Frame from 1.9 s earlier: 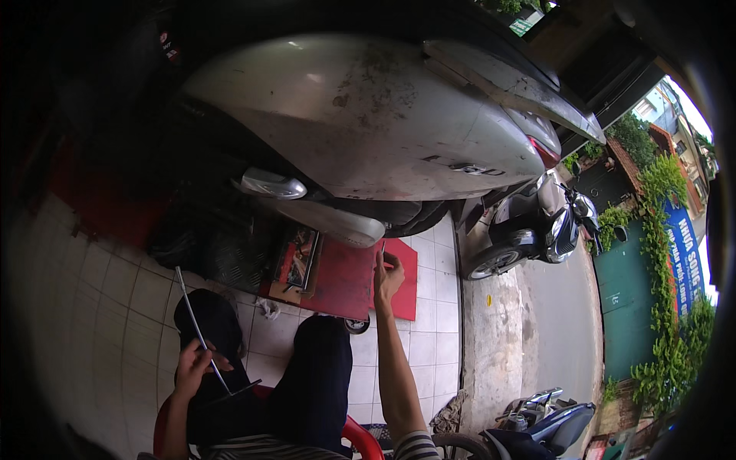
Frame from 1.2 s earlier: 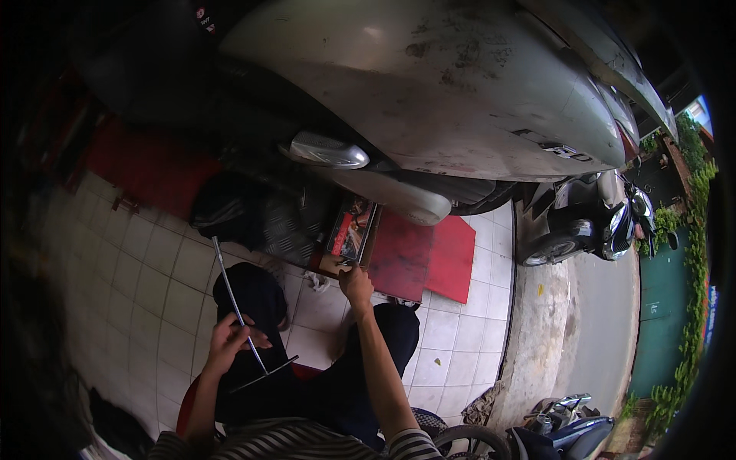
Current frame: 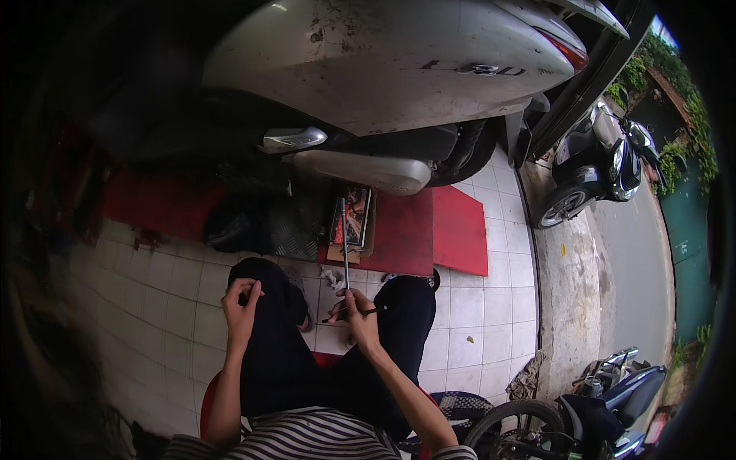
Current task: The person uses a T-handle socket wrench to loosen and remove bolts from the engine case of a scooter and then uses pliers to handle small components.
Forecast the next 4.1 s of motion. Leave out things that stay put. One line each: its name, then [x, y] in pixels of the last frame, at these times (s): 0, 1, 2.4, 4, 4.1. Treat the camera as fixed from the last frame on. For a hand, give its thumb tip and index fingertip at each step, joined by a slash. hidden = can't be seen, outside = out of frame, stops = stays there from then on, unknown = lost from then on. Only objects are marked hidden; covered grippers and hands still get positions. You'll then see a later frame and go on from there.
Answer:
T-handle socket wrench: [346, 274] [318, 253] [293, 201] [293, 208] [292, 208]
left hand: [260, 284]/[259, 287] [271, 267]/[264, 270] [225, 221]/[243, 223] [295, 223]/[301, 214] [294, 224]/[301, 214]
right hand: [349, 292]/[337, 295] [323, 287]/[311, 295] [283, 238]/[294, 219] [304, 273]/[323, 257] [297, 274]/[318, 254]

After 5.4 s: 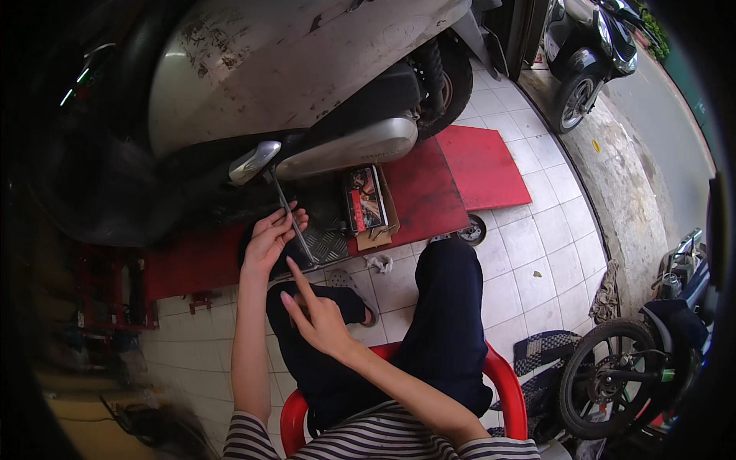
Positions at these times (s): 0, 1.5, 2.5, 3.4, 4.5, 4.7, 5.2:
T-handle socket wrench: [292, 221] [304, 217] [305, 281] [304, 271] [313, 274] stops
left hand: [289, 215]/[295, 205] [294, 207]/[303, 197] [307, 294]/[312, 289] [308, 288]/[316, 280] [318, 287]/[322, 274] [315, 282]/[322, 271] [314, 283]/[321, 273]
right hand: [293, 295]/[309, 260] [321, 270]/[323, 241] [277, 185]/[281, 173] [288, 160]/[291, 154] [298, 158]/[301, 155] [298, 155]/[299, 158] [292, 160]/[294, 158]

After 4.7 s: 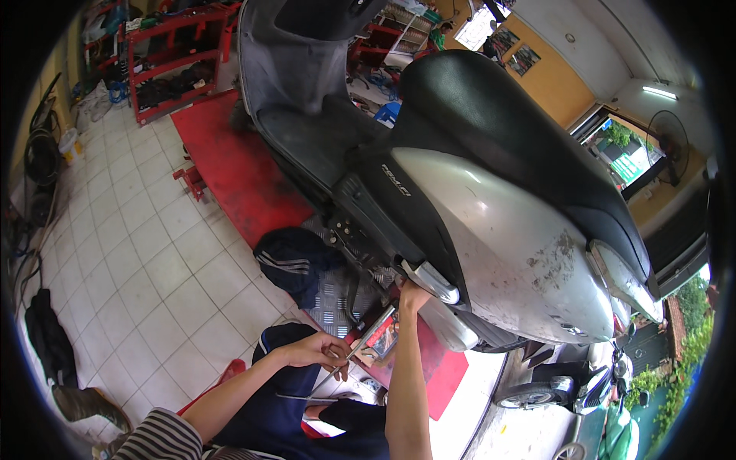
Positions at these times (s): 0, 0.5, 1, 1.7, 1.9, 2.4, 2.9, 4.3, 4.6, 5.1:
T-handle socket wrench: [350, 353] [349, 355] [346, 354] [351, 351] [349, 347] [353, 363] [397, 365] [400, 358] [397, 362] [394, 361]
left hand: [344, 363]/[352, 361] [344, 363]/[351, 361] [342, 362]/[348, 359] [344, 362]/[349, 361] [344, 357]/[346, 355] [356, 368]/[353, 365] [334, 347]/[335, 349] stops
right hand: [412, 272]/[410, 273] [407, 271]/[409, 270] [409, 269]/[410, 268] [367, 362]/[364, 367] [365, 361]/[370, 357] [316, 399]/[330, 387] [383, 384]/[379, 381] [393, 369]/[389, 362] [389, 376]/[386, 370] [385, 380]/[382, 374]

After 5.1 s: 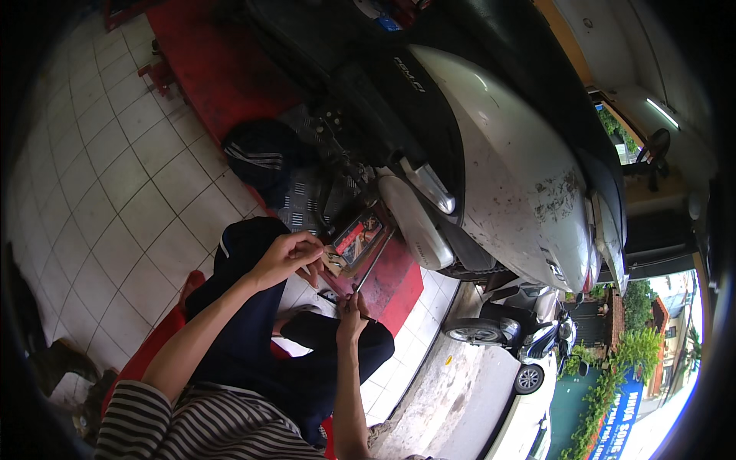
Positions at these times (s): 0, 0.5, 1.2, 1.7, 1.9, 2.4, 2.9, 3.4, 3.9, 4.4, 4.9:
left hand: [320, 251]/[322, 255] [321, 251]/[322, 255] [322, 253]/[322, 255] [356, 272]/[348, 275] [356, 280]/[348, 279] [350, 278]/[350, 279] [356, 279]/[355, 282] [351, 286]/[351, 283] [351, 285]/[350, 281] [350, 288]/[350, 282] [345, 288]/[345, 280]
right hand: [356, 293]/[353, 286] [358, 292]/[353, 287] [358, 289]/[354, 280] [342, 287]/[362, 287] [334, 292]/[355, 286] [378, 280]/[377, 277] [362, 267]/[355, 271] [362, 265]/[354, 270] stops

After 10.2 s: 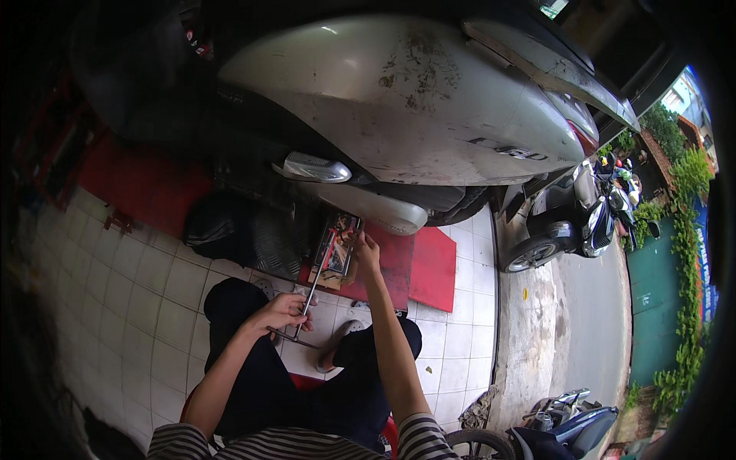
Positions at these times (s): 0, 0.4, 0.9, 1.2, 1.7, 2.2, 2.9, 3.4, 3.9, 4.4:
T-handle socket wrench: [314, 287] [311, 290] [311, 284] [311, 287] [365, 303] [402, 297] [403, 280] [398, 281] [395, 275] [394, 274]
left hand: [306, 322]/[317, 307] [309, 321]/[317, 306] [314, 312]/[317, 304] [319, 316]/[315, 300] [353, 335]/[356, 320] [365, 327]/[363, 325] [404, 279]/[400, 275] [400, 274]/[395, 268] [397, 276]/[392, 269] [396, 282]/[394, 279]
right hand: [360, 231]/[353, 230] [347, 224]/[342, 228] [333, 288]/[335, 277] [316, 347]/[320, 324] [355, 341]/[357, 324] [398, 314]/[392, 308] [406, 311]/[397, 305] [401, 306]/[392, 298] [393, 303]/[391, 295] [386, 311]/[399, 294]

